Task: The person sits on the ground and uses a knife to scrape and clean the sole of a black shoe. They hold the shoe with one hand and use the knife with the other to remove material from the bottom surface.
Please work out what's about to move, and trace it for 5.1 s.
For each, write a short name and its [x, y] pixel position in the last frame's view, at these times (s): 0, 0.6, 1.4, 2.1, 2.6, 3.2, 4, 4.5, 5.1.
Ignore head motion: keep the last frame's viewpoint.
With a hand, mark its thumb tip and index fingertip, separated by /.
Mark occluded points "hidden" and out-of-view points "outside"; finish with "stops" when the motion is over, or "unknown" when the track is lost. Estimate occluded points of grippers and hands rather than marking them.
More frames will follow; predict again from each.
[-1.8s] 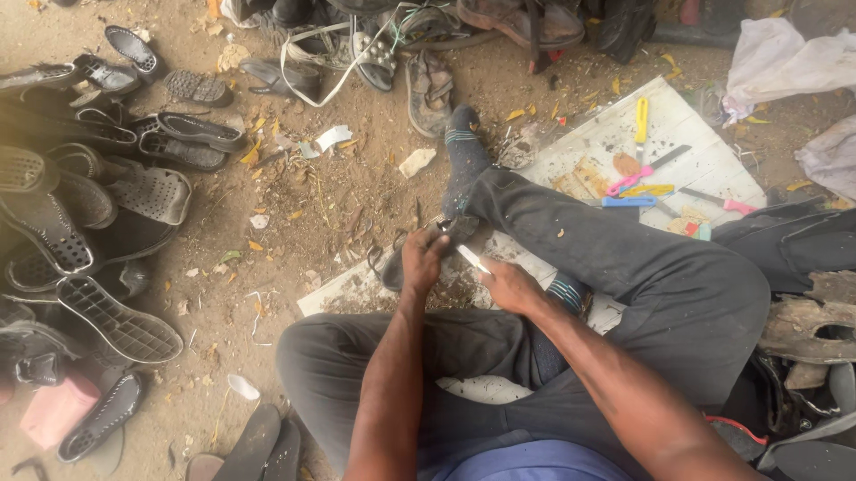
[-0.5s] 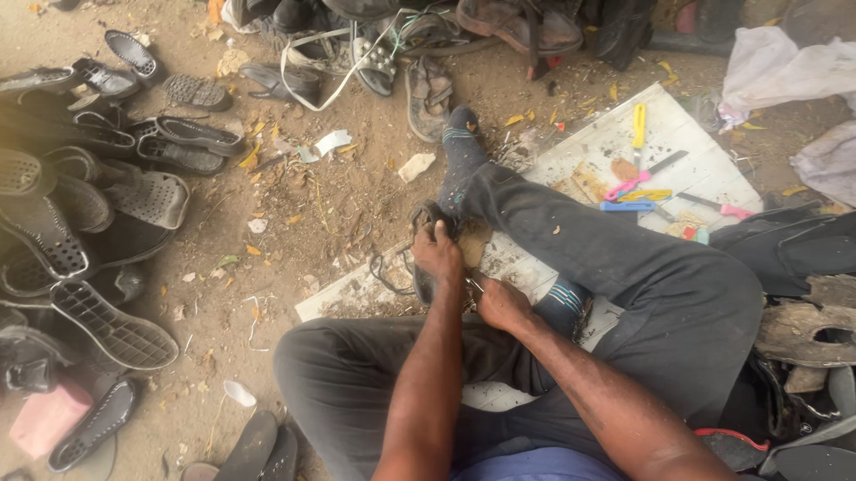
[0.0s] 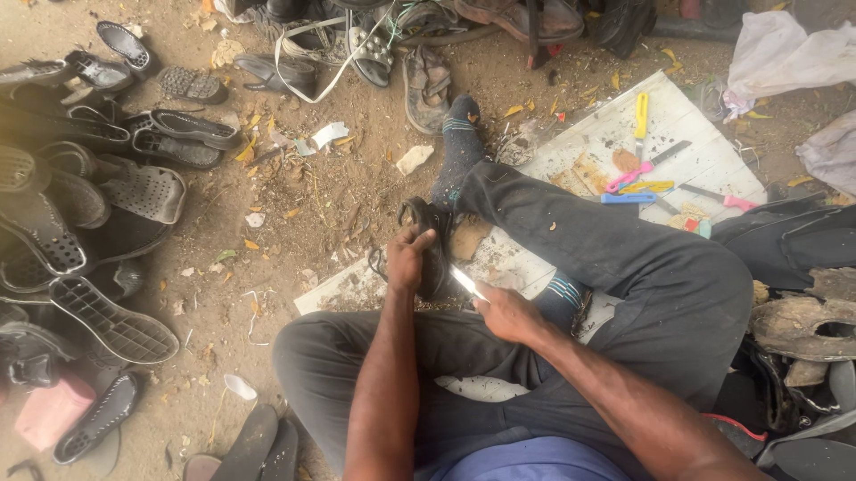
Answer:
yellow-handled knife: [473, 289] [462, 303] [466, 309] [434, 237] [447, 257] [461, 277] [471, 303] [492, 278] [481, 287]
black shoe: [425, 247] [428, 248] [449, 253] [419, 257] [419, 263] [419, 273] [412, 290] [391, 273] [361, 246]
left hand: [432, 232]/[435, 227] [421, 228]/[423, 221] [413, 230]/[424, 224] [419, 241]/[415, 230] [419, 233]/[415, 240] [410, 238]/[407, 246] [420, 268]/[409, 280] [371, 248]/[359, 259] [379, 238]/[368, 230]
right hand: [476, 300]/[472, 282] [459, 315]/[460, 298] [458, 324]/[466, 308] [443, 250]/[440, 226] [455, 272]/[449, 248] [474, 298]/[467, 272] [492, 321]/[478, 292] [500, 298]/[492, 272] [490, 304]/[481, 278]

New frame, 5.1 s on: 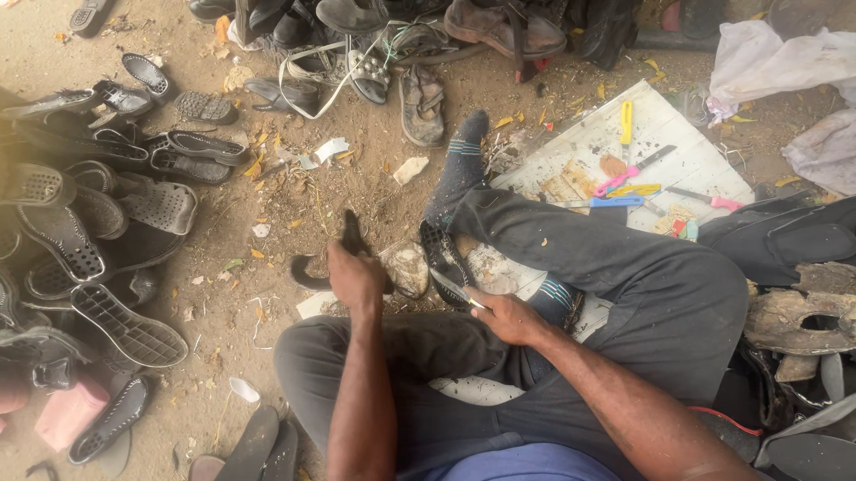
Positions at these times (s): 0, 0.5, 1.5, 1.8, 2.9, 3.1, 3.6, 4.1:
yellow-handled knife: [464, 297] [475, 265] [445, 268] [449, 266] [482, 284] [507, 285] [441, 296] [644, 456]
black sole with white logo: [445, 265] [436, 236] hidden hidden hidden hidden hidden hidden
worn gray-brown sandal: [421, 106] [421, 106] [409, 85] [394, 99] [362, 266] [369, 257] [382, 238] [382, 237]
left hand: [364, 248]/[354, 241] [482, 264]/[457, 251] [414, 133]/[412, 119] [415, 133]/[406, 132] [348, 270]/[336, 269] [359, 260]/[346, 258] [398, 254]/[381, 236] [402, 259]/[384, 241]
right hand: [472, 313]/[464, 288] [480, 287]/[478, 263] [449, 283]/[452, 260] [455, 285]/[456, 261] [485, 312]/[482, 298] [504, 308]/[502, 299] [447, 322]/[446, 306] [635, 467]/[659, 456]

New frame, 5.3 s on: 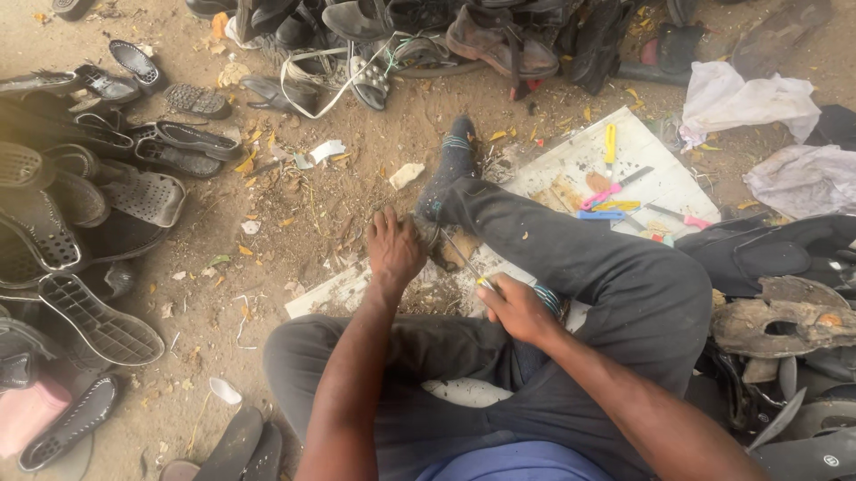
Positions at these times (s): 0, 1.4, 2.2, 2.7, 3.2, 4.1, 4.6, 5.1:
yellow-handled knife: [477, 275] [427, 234] [442, 248] [430, 247] [440, 276] [445, 289] stops
worn gray-brown sandal: [412, 240] [400, 234] [400, 222] [401, 224] [406, 230] [414, 244] [418, 250] [417, 251]
left hand: [425, 243]/[405, 236] [412, 241]/[405, 249] [408, 240]/[409, 235] [416, 236]/[411, 239] [420, 235]/[414, 237] [422, 237]/[429, 240] [407, 238]/[415, 238] [397, 237]/[406, 236]
right hand: [484, 292]/[490, 298] [431, 240]/[436, 236] [449, 255]/[457, 260] [440, 256]/[435, 271] [437, 266]/[431, 284] [438, 285]/[441, 304] [437, 302]/[437, 315] [431, 301]/[436, 313]

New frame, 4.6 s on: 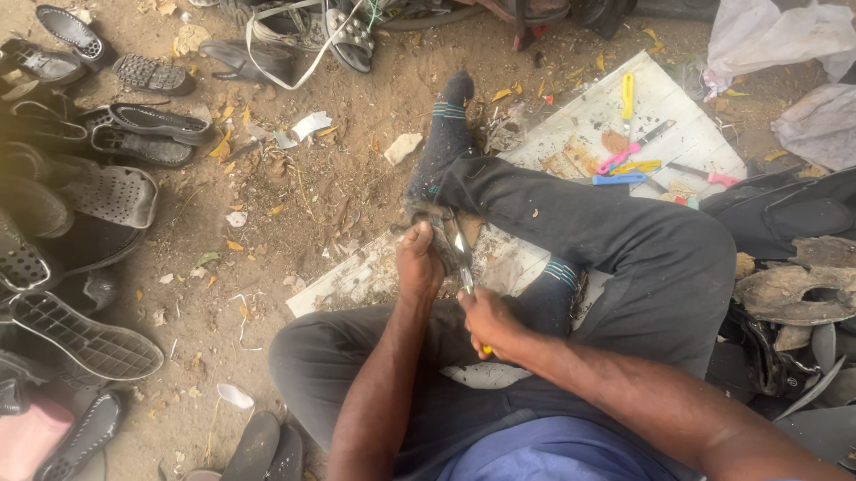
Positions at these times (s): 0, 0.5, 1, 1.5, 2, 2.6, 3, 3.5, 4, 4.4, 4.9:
yellow-handled knife: [467, 279] [462, 272] [467, 263] [458, 261] [458, 274] [480, 279] [486, 267] [476, 248] [449, 253] [460, 241] [446, 233]
worn gray-brown sandal: [435, 238] [432, 238] [432, 234] [434, 232] [441, 242] [442, 225] [419, 218] [399, 233] [395, 235] [414, 233] [402, 231]
left hand: [422, 225]/[431, 225] [409, 224]/[419, 223] [401, 229]/[414, 223] [400, 229]/[414, 229] [431, 231]/[430, 218] [465, 238]/[460, 245] [458, 240]/[455, 236] [441, 215]/[438, 220] [420, 211]/[426, 222] [426, 196]/[434, 206] [421, 220]/[422, 224]
right hand: [461, 292]/[461, 305] [454, 291]/[458, 302] [463, 278]/[470, 292] [451, 281]/[459, 292] [451, 278]/[454, 289] [478, 290]/[477, 301] [481, 272]/[489, 284] [472, 253]/[481, 257] [452, 257]/[459, 268] [459, 245]/[463, 245] [449, 242]/[458, 256]

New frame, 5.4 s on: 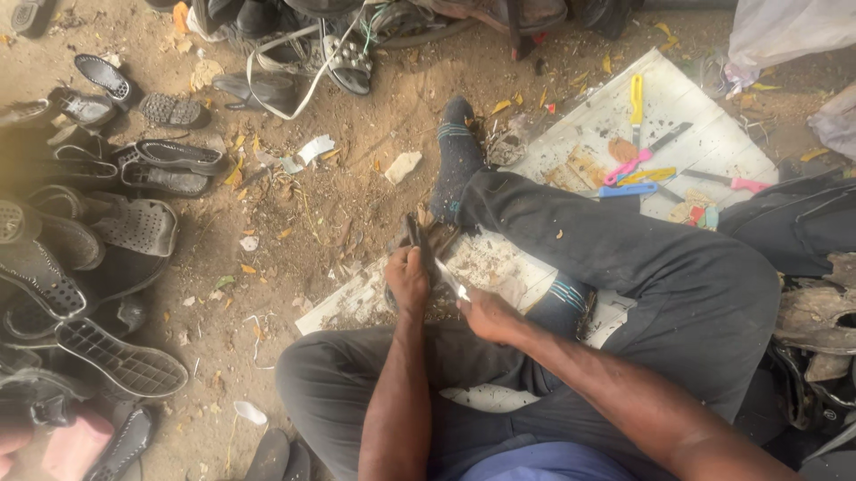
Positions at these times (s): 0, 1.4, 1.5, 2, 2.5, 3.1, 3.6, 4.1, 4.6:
yellow-handled knife: [457, 287] [471, 276] [477, 275] [465, 284] [455, 292] [463, 350] [501, 294] [469, 282] [478, 294]
left hand: [415, 246]/[423, 251] [450, 263]/[439, 248] [453, 260]/[441, 247] [429, 253]/[423, 257] [425, 253]/[419, 248] [451, 276]/[429, 246] [457, 249]/[438, 253] [431, 242]/[427, 263] [434, 242]/[428, 261]
right hand: [457, 292]/[461, 283] [470, 289]/[483, 294] [472, 283]/[486, 286] [461, 289]/[472, 297] [453, 299]/[456, 307] [468, 366]/[482, 381] [508, 314]/[503, 326] [478, 287]/[466, 280] [479, 299]/[468, 291]

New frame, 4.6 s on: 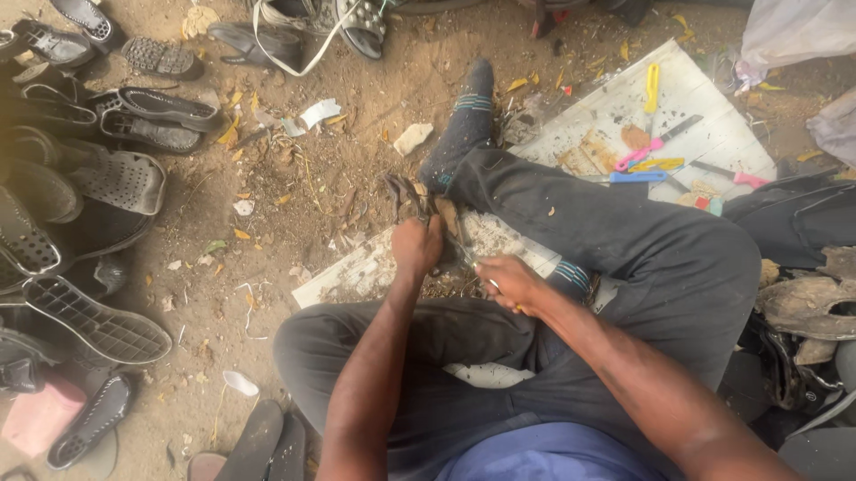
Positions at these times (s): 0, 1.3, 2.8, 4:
yellow-handled knife: [479, 271] [458, 299] [464, 271] [468, 248]
worn gray-brown sandal: [427, 220] [423, 233] [408, 231] [428, 201]
left hand: [435, 219]/[427, 239] [418, 219]/[433, 227] [395, 238]/[393, 244] [426, 217]/[423, 203]
right hand: [480, 276]/[469, 268] [444, 294]/[445, 291] [466, 272]/[450, 261] [476, 264]/[467, 236]

